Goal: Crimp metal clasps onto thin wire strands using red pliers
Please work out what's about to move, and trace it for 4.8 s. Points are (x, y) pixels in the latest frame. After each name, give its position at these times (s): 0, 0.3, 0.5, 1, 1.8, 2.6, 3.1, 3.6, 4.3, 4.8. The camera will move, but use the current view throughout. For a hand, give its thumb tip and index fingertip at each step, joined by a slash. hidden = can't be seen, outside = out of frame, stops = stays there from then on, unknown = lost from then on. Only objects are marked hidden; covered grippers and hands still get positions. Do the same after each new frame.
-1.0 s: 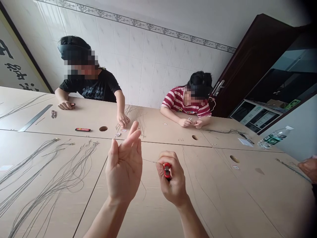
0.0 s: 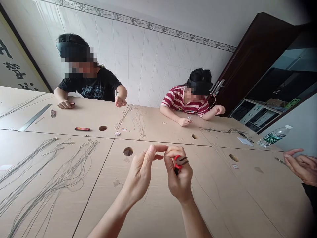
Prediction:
red-handled pliers: (178, 163) (175, 163) (178, 161) (176, 161) (174, 162) (181, 159) (206, 156) (211, 154) (183, 162) (177, 171)
thin wire strand: (161, 155) (151, 158) (151, 157) (158, 159) (158, 159) (157, 171) (166, 148) (148, 140) (152, 162) (147, 165)
left hand: (153, 145)/(168, 150) (141, 140)/(155, 148) (139, 138)/(155, 145) (153, 158)/(154, 166) (151, 155)/(154, 163) (163, 199)/(140, 216) (137, 144)/(147, 140) (99, 132)/(101, 144) (124, 170)/(142, 182) (120, 132)/(130, 125)
right hand: (169, 157)/(167, 163) (164, 160)/(163, 166) (167, 157)/(166, 164) (165, 158)/(165, 165) (163, 158)/(163, 165) (170, 155)/(169, 163) (195, 149)/(192, 154) (200, 149)/(199, 153) (174, 158)/(174, 164) (168, 169)/(166, 171)

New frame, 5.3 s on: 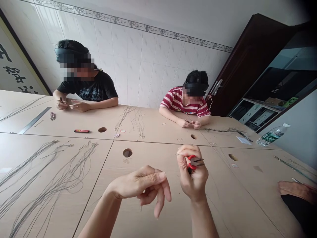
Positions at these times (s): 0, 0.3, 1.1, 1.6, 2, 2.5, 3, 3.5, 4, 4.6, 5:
red-handled pliers: (192, 163) (193, 166) (168, 174) (170, 166) (174, 163) (172, 161) (174, 160) (173, 162) (172, 163) (157, 155) (156, 156)
thin wire strand: (167, 165) (168, 164) (145, 164) (158, 159) (158, 157) (156, 159) (158, 160) (157, 161) (157, 158) (141, 144) (145, 146)
left hand: (169, 173)/(168, 205) (173, 178)/(166, 204) (112, 138)/(124, 126) (154, 148)/(153, 166) (154, 157)/(154, 162) (151, 161)/(153, 165) (153, 160)/(152, 165) (152, 159)/(151, 165) (151, 158)/(149, 163) (140, 145)/(138, 152) (144, 145)/(143, 153)
right hand: (181, 156)/(180, 160) (180, 158)/(178, 162) (163, 169)/(158, 170) (164, 161)/(161, 163) (163, 158)/(162, 163) (162, 158)/(162, 165) (162, 159)/(162, 165) (161, 159)/(161, 165) (160, 159)/(161, 164) (158, 164)/(154, 158) (157, 166)/(153, 158)

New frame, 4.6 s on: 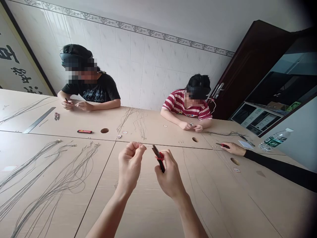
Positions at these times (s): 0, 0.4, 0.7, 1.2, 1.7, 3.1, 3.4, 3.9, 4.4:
red-handled pliers: (159, 157) (158, 158) (159, 157) (160, 157) (163, 157) (164, 156) (162, 158) (172, 154) (173, 155)
thin wire strand: (145, 145) (149, 148) (152, 149) (154, 152) (157, 153) (159, 153) (156, 152) (161, 154) (159, 155)
left hand: (143, 146)/(141, 153) (147, 147)/(146, 154) (150, 149)/(151, 156) (154, 151)/(153, 158) (156, 151)/(156, 158) (156, 152)/(151, 163) (156, 150)/(154, 157) (161, 152)/(157, 160) (155, 154)/(157, 155)
right hand: (160, 166)/(156, 160) (160, 168)/(156, 160) (160, 166)/(156, 159) (158, 160)/(159, 163) (159, 156)/(161, 164) (159, 155)/(162, 164) (157, 156)/(160, 164) (163, 154)/(163, 161) (164, 154)/(165, 162)

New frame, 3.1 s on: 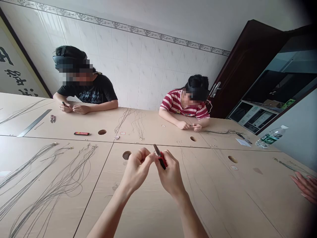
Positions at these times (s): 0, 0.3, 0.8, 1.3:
red-handled pliers: (160, 157) (159, 158) (168, 155) (169, 155)
left hand: (152, 153)/(148, 164) (152, 151)/(150, 158) (157, 153)/(154, 161) (152, 155)/(153, 156)

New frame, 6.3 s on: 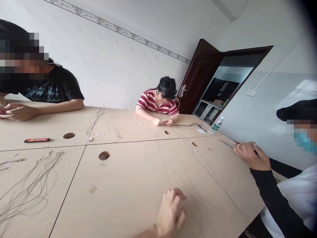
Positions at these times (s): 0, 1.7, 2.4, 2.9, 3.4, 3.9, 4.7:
red-handled pliers: hidden hidden (156, 131) (139, 150) (123, 167) stops
left hand: (183, 205)/(185, 199) (142, 165)/(147, 168) (145, 171)/(150, 175) (104, 167)/(104, 175) (46, 161)/(38, 163) (43, 154)/(38, 157) (42, 149)/(42, 153)

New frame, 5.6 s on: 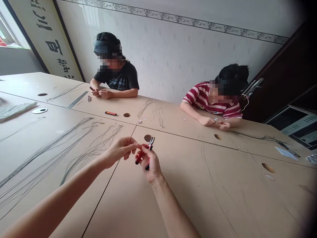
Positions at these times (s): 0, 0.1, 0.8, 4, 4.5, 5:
red-handled pliers: (147, 151) (149, 151) (158, 147) hidden hidden hidden
thin wire strand: (139, 147) (140, 147) (147, 152) (86, 192) (120, 144) (107, 125)
left hand: (141, 144)/(136, 149) (142, 147)/(137, 153) (149, 152)/(143, 158) (79, 192)/(72, 200) (124, 145)/(121, 147) (111, 122)/(109, 122)
right hand: (143, 146)/(144, 146) (144, 147)/(146, 146) (148, 149)/(151, 149) unknown

